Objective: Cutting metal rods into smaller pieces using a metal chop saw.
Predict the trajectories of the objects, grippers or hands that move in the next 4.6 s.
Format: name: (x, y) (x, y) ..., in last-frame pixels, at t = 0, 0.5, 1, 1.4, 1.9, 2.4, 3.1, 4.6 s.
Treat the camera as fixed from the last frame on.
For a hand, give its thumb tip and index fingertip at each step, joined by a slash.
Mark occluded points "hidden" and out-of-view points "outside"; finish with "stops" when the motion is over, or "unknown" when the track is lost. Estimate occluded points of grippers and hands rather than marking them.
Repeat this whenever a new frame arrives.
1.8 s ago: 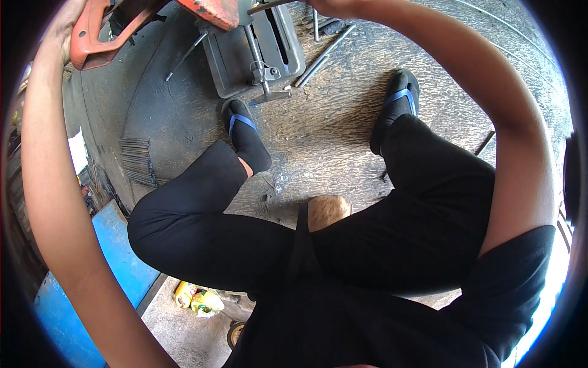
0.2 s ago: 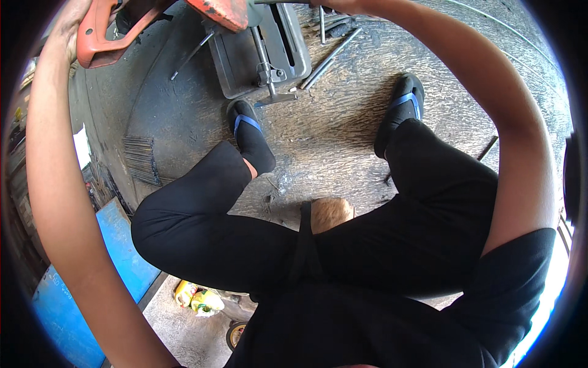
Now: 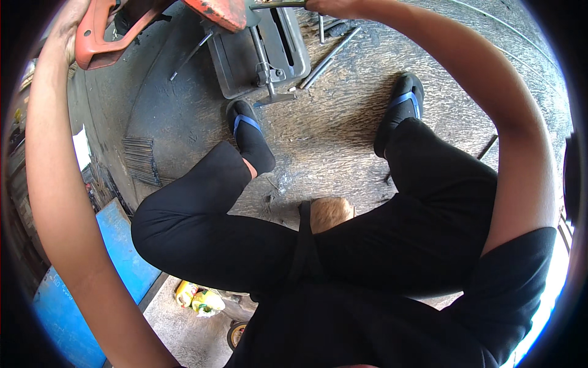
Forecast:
metal rod: (301, 4) (303, 4) (300, 2) (265, 6) (265, 8) (264, 8) (264, 8) (328, 31)
right hand: (315, 9)/(314, 6) (313, 9)/(319, 7) (317, 4)/(313, 3) outside outside outside outside (322, 29)/(320, 27)

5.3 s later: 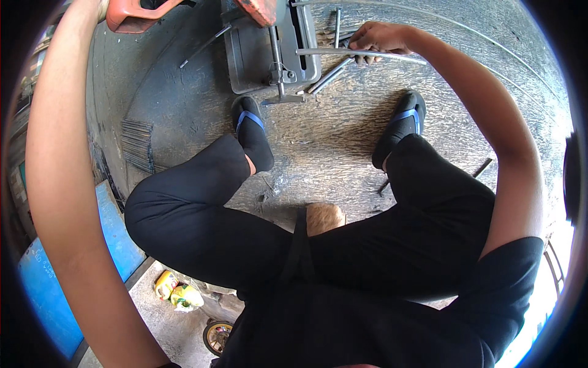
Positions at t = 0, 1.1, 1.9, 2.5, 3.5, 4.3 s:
metal rod: (360, 52) (366, 40) (365, 32) (340, 16) (346, 27) outside
orange chop saw: (234, 14) (233, 12) (230, 11) (230, 13) (231, 5) outside
right hand: (351, 48)/(349, 53) (362, 32)/(372, 43) (341, 20)/(348, 34) (332, 21)/(330, 16) (331, 26)/(337, 28) outside

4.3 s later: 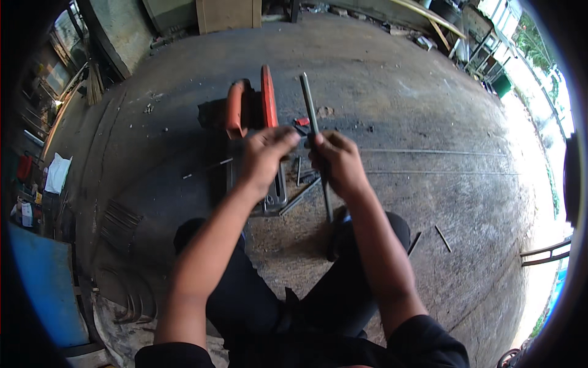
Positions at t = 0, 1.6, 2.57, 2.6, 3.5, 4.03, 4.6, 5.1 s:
metal rod: (318, 145) (310, 143) (289, 125) (290, 126) (313, 129) (287, 179) (284, 192) (281, 192)
orange chop saw: (253, 115) (253, 115) (253, 115) (253, 115) (253, 115) (254, 116) (263, 122) (262, 124)
left hand: (294, 138)/(295, 134) (290, 131)/(292, 120) (291, 120)/(291, 118) (292, 122)/(292, 120) (291, 119)/(290, 115) (239, 103)/(232, 101) (238, 94)/(233, 95) (240, 90)/(234, 92)
right hand: (317, 136)/(311, 140) (320, 117)/(311, 115) (311, 130)/(302, 132) (313, 128)/(308, 130) (316, 114)/(307, 113) (291, 169)/(283, 179) (283, 180)/(278, 184) (279, 182)/(274, 186)

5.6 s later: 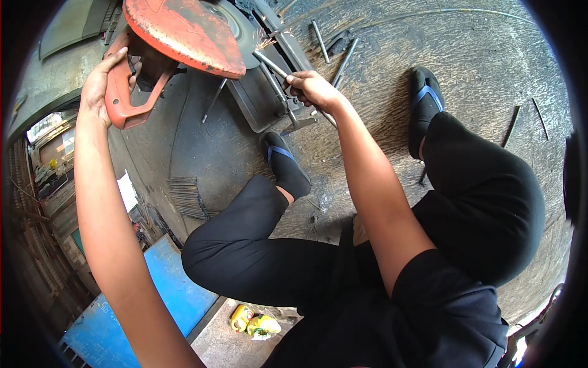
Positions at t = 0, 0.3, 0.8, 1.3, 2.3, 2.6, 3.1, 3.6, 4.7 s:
metal rod: (298, 86) (296, 87) (293, 91) (293, 89) (298, 91) (296, 90) (297, 88) (307, 95) (294, 90)
right hand: (287, 79)/(285, 89) (284, 79)/(283, 89) (279, 83)/(281, 89) (281, 84)/(285, 84) (284, 79)/(283, 91) (283, 78)/(283, 91) (282, 81)/(284, 81) (303, 76)/(291, 87) (282, 84)/(283, 84)

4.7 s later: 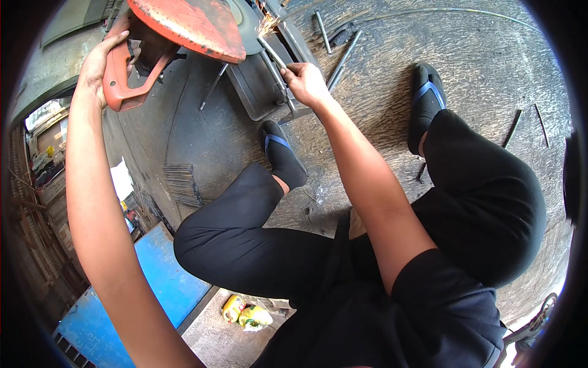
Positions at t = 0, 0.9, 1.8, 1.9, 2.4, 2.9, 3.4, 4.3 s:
metal rod: (294, 78) (301, 85) (295, 83) (295, 83) (295, 80) (296, 77) (334, 35) (331, 33)
right hand: (282, 72)/(283, 72) (293, 65)/(280, 78) (282, 70)/(282, 74) (282, 70)/(283, 74) (282, 72)/(288, 78) (285, 73)/(288, 72) (306, 27)/(309, 26) (297, 27)/(308, 29)

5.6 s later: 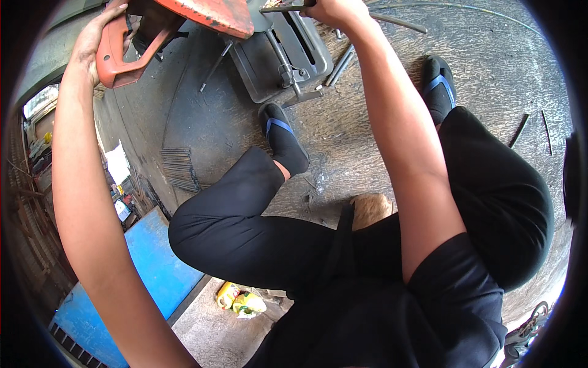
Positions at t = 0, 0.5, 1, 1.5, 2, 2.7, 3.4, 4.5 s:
metal rod: (345, 12) (278, 3) (271, 8) stops
right hand: (305, 5)/(317, 6) outside outside outside outside outside outside outside

